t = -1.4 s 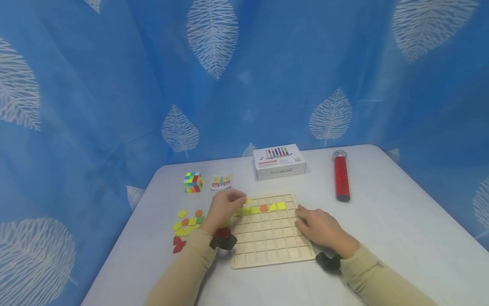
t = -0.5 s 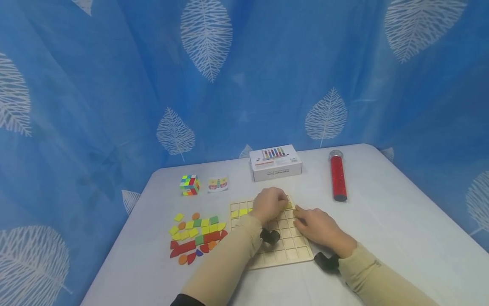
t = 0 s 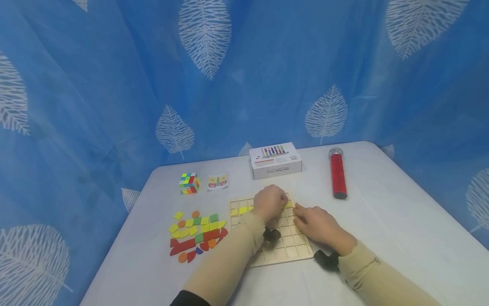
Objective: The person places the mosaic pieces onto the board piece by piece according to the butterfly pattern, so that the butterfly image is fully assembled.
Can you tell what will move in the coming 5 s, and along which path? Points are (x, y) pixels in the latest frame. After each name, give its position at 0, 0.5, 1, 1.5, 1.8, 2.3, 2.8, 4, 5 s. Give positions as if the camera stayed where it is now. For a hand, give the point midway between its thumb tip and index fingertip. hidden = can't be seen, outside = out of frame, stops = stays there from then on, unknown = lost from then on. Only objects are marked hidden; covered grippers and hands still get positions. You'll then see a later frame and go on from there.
yellow square mosaic tile: (173, 228) (173, 228) (173, 228) (175, 225) (189, 213) (233, 219) stops
left hand: (289, 204) (271, 202) (169, 216) (175, 229) (193, 215) (235, 221) (233, 218) (191, 213) (189, 220)

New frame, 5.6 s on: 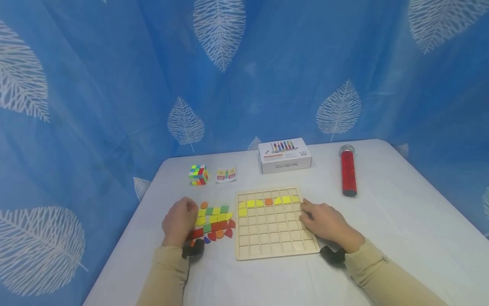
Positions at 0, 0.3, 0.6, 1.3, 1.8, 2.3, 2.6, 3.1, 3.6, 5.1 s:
orange round mosaic tile: (192, 208) (240, 210) (250, 213) stops
yellow square mosaic tile: (202, 212) (202, 212) (202, 212) (202, 211) (202, 211) (201, 208) (231, 209) (254, 210) (258, 211) (259, 211)
left hand: (200, 211) (241, 211) (253, 216) (231, 209) (201, 218) (202, 216) (229, 213) (251, 216) (259, 217) (212, 209)

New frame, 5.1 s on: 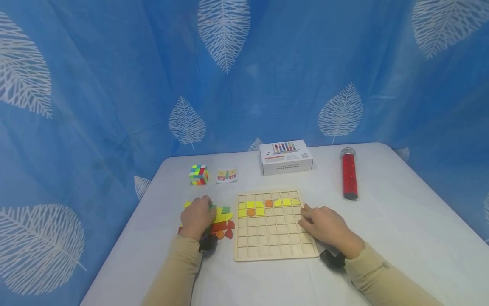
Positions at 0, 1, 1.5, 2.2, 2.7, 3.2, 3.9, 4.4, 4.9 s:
green square mosaic tile: (213, 207) (245, 204) (270, 212) stops
yellow square mosaic tile: (219, 210) (219, 210) (219, 210) (219, 210) (219, 210) (222, 210) (270, 210) (279, 213) (280, 211)
left hand: (213, 210) (249, 207) (272, 214) (268, 211) (225, 211) (222, 214) (275, 212) (279, 217) (279, 225)

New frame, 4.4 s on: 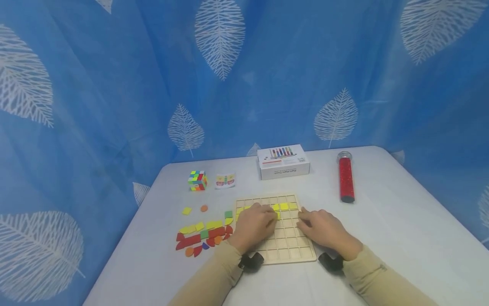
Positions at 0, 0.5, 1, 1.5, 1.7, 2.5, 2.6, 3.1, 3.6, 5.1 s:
orange round mosaic tile: (204, 208) (204, 208) (204, 208) (226, 205) (235, 204) (273, 198) (282, 205) (287, 214) stops
left hand: (277, 221) (277, 228) (258, 206) (209, 206) (209, 205) (273, 199) (284, 206) (292, 218) (289, 216) (215, 222)

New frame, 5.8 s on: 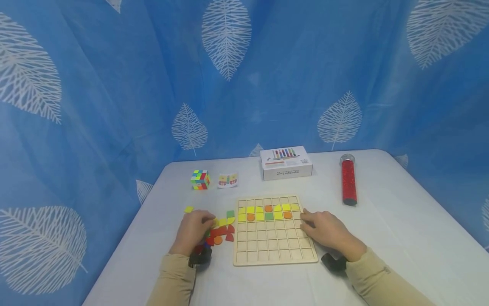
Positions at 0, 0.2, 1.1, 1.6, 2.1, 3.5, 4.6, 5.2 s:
yellow square mosaic tile: (218, 222) (219, 215) (285, 210) (298, 213) stops
yellow quarter-circle mosaic tile: (230, 221) (230, 221) (230, 221) (230, 221) (230, 221) hidden (241, 224) (242, 225)
left hand: (217, 222) (219, 214) (282, 208) (298, 211) (299, 215) (234, 221) (245, 232) (242, 227)

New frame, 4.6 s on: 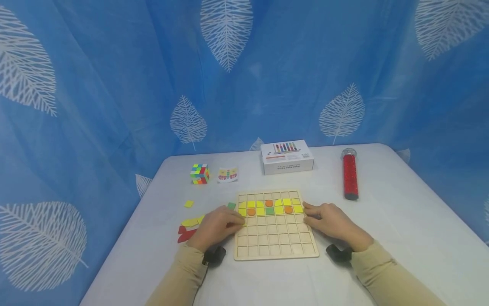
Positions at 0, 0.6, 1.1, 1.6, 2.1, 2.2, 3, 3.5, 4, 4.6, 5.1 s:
yellow mosaic tile: (193, 222) (193, 222) (195, 220) (196, 218) (221, 209) (241, 212) (252, 220) (252, 220) (252, 220) (252, 220) hidden
yellow mosaic tile: (201, 219) (201, 219) (201, 219) (201, 219) (201, 219) (201, 219) (201, 219) (201, 219) (208, 216) (229, 207) (263, 220)
left hand: (245, 227) (242, 223) (217, 213) (197, 222) (223, 211) (238, 214) (254, 229) (254, 229) (208, 221) (230, 210) (265, 222)

